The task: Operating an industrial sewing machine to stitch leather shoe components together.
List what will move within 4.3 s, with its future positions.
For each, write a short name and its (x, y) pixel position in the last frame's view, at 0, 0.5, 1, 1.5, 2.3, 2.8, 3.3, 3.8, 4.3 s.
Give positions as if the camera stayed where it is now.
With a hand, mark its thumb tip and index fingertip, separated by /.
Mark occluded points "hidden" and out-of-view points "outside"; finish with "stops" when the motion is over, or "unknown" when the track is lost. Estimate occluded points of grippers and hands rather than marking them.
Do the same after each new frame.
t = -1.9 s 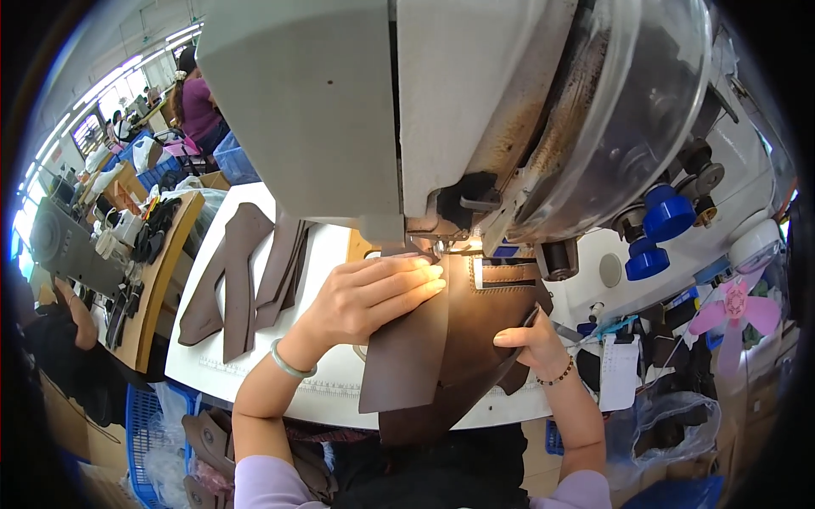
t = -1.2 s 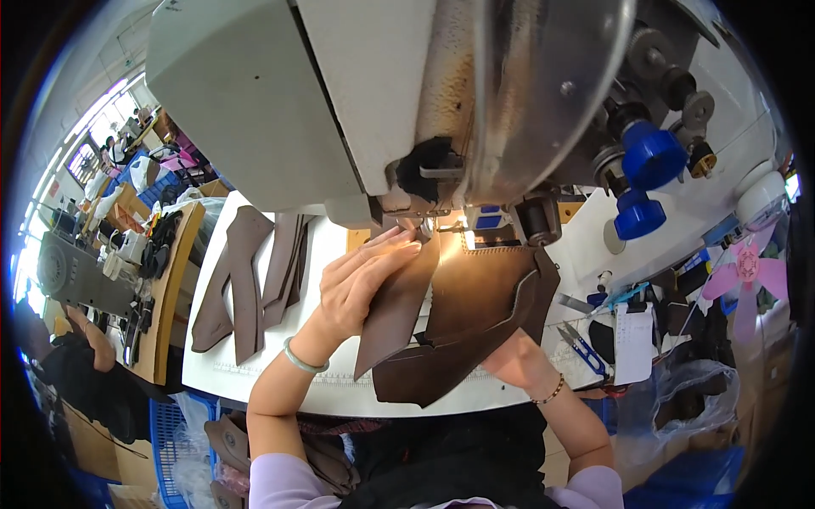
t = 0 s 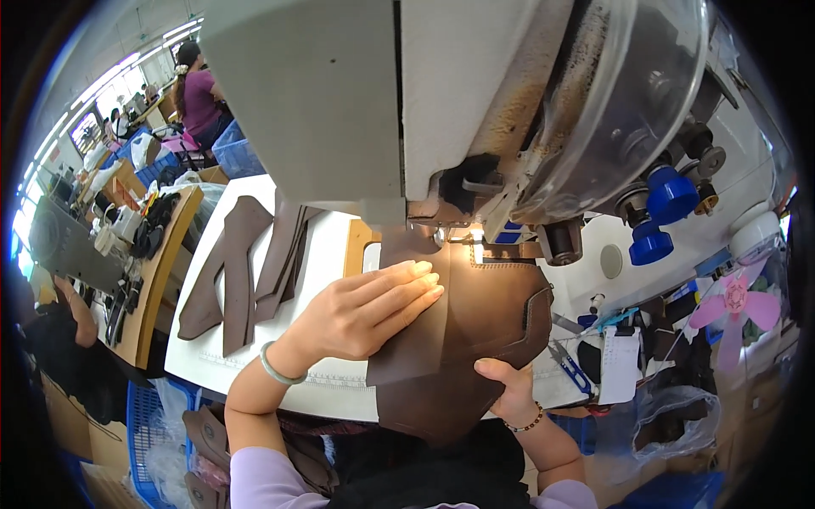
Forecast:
brown leather shoe upper with overlay strip: (458, 321) (459, 315) (457, 311) (455, 312) (458, 309) (457, 305) (457, 297) (458, 293) (460, 290)
left hand: (401, 315)/(432, 285) (405, 302)/(433, 266) (404, 298)/(429, 266) (413, 316)/(431, 307) (416, 319)/(429, 312) (419, 307)/(428, 302) (420, 297)/(431, 289) (418, 292)/(433, 274) (400, 287)/(430, 271)
right hand: (479, 368)/(477, 325) (485, 344)/(482, 305) (485, 346)/(473, 307) (474, 347)/(474, 321) (472, 348)/(471, 314) (469, 337)/(470, 306) (474, 320)/(474, 292) (478, 306)/(479, 285) (537, 300)/(517, 286)

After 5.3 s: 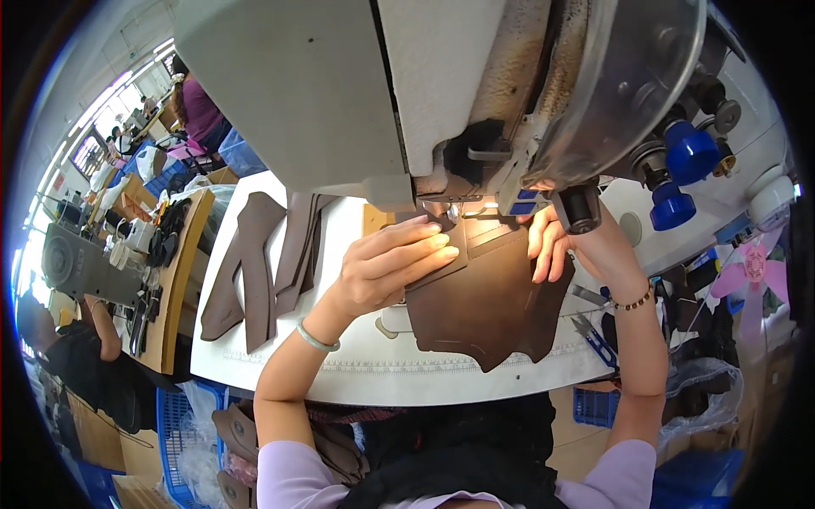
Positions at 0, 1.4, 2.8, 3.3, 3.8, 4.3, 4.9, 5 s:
brown leather shoe upper with overlay strip: (476, 267) (468, 266) (465, 262) (462, 257) (457, 258) (464, 260) (464, 254) (463, 253)
right hand: (546, 181)/(537, 214) (505, 286)/(489, 260) (496, 284)/(483, 263) (496, 270)/(478, 254) (494, 276)/(477, 249) (493, 293)/(481, 258) stops

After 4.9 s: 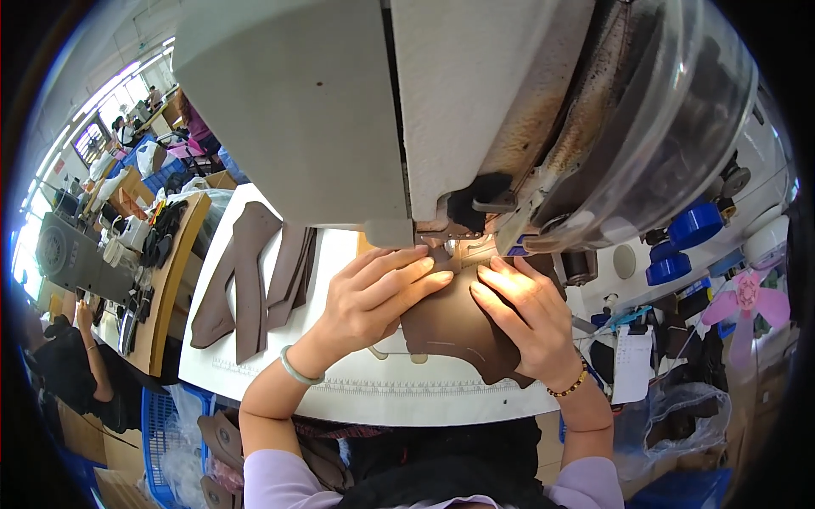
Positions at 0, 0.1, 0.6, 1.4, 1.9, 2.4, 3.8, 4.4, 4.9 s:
left hand: (410, 298)/(444, 273) (409, 296)/(443, 271) (416, 298)/(444, 274) (410, 298)/(441, 276) (409, 287)/(439, 269) (398, 292)/(439, 262) (407, 285)/(437, 252) (400, 283)/(425, 252) (392, 280)/(422, 256)
right hand: (485, 323)/(479, 286) (487, 321)/(479, 286) (492, 316)/(475, 288) (491, 315)/(473, 289) (490, 309)/(472, 284) (490, 302)/(474, 274) (489, 298)/(477, 268) (521, 292)/(499, 270) (518, 257)/(535, 276)

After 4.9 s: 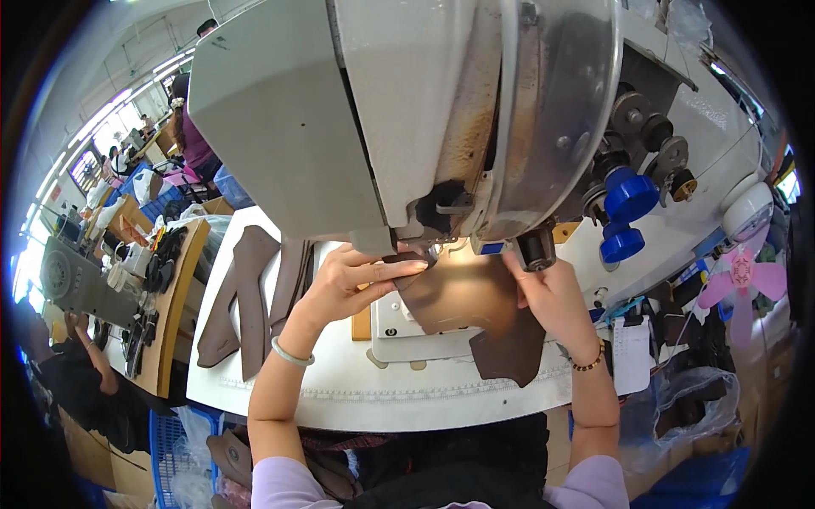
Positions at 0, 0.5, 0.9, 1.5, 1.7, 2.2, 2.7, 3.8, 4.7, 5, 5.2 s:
brown leather shoe upper with overlay strip: (456, 280) (458, 274) (462, 273) (461, 277) (430, 291) (448, 283) (440, 285) (450, 284) (457, 279) (454, 280) (461, 274)
left hand: (387, 290)/(413, 265) (419, 296)/(444, 275) (422, 294)/(448, 274) (398, 291)/(425, 264) (374, 294)/(398, 273) (389, 279)/(411, 266) (387, 283)/(409, 266) (391, 283)/(415, 266) (396, 282)/(422, 258) (401, 293)/(422, 265) (409, 300)/(439, 277)
right hand: (505, 259)/(523, 276) (567, 222)/(553, 238) (513, 223)/(513, 245) (782, 253)/(780, 248) unknown

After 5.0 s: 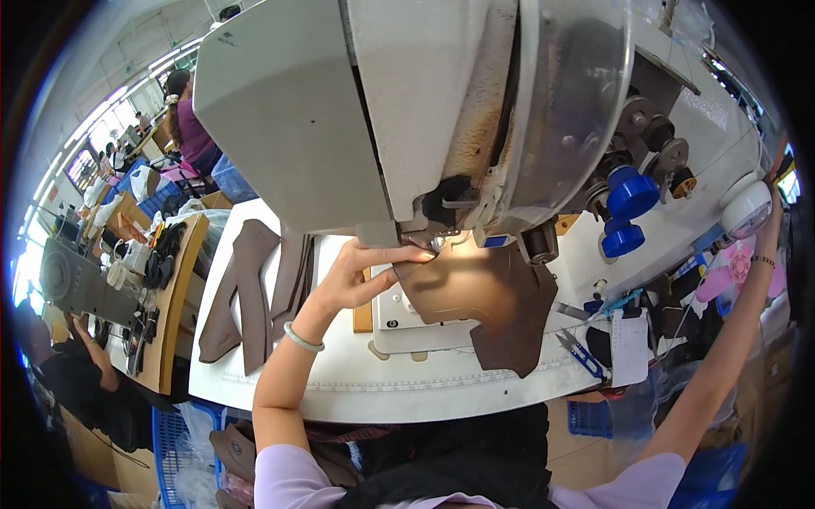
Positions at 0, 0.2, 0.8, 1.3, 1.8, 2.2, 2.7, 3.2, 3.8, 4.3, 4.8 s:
left hand: (401, 285)/(422, 257) (409, 292)/(439, 269) (424, 291)/(452, 268) (422, 291)/(450, 267) (431, 290)/(455, 268) (430, 286)/(452, 265) (428, 289)/(442, 265) (423, 287)/(442, 269) (427, 290)/(444, 273) (432, 283)/(443, 271) (421, 283)/(436, 271)
right hand: (775, 190)/(766, 183) (774, 187)/(764, 180) (771, 192)/(765, 188) (776, 193)/(772, 191) (767, 247)/(764, 239) (517, 211)/(523, 244) (535, 282)/(536, 256) (476, 292)/(471, 287) stops

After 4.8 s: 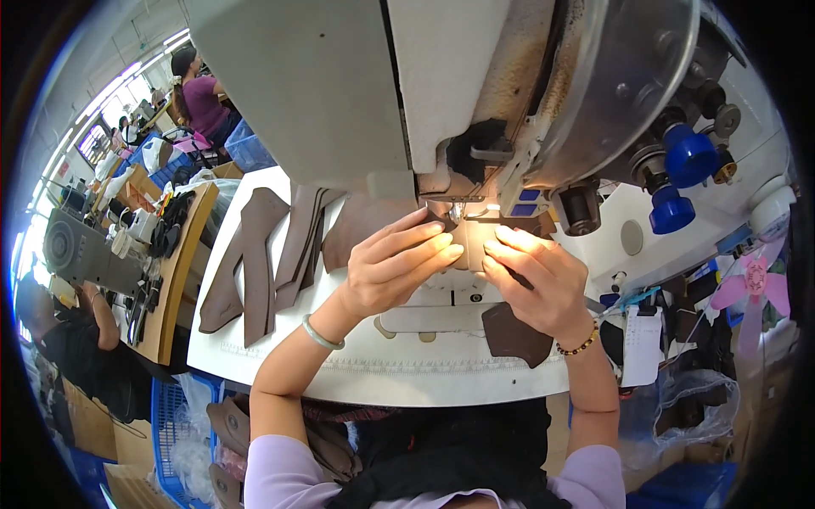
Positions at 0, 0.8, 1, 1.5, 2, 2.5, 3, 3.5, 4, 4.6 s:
brown leather shoe upper with overlay strip: (467, 239) (471, 239) (469, 240) (468, 234) (467, 234) (451, 220) (437, 218) (358, 209) (364, 209) (245, 229)
left hand: (435, 260)/(452, 248) (440, 259)/(451, 248) (440, 261)/(448, 247) (442, 258)/(447, 241) (438, 256)/(442, 239) (436, 252)/(435, 225) (434, 254)/(431, 225) (435, 247)/(431, 221) (383, 269)/(389, 250) (250, 268)/(255, 231)
right hand: (493, 275)/(494, 270) (486, 273)/(488, 261) (487, 270)/(487, 258) (494, 260)/(498, 244) (495, 253)/(499, 238) (505, 234)/(504, 229) (502, 236)/(504, 228) (502, 240)/(512, 229) (507, 235)/(513, 225) (452, 331)/(448, 320)

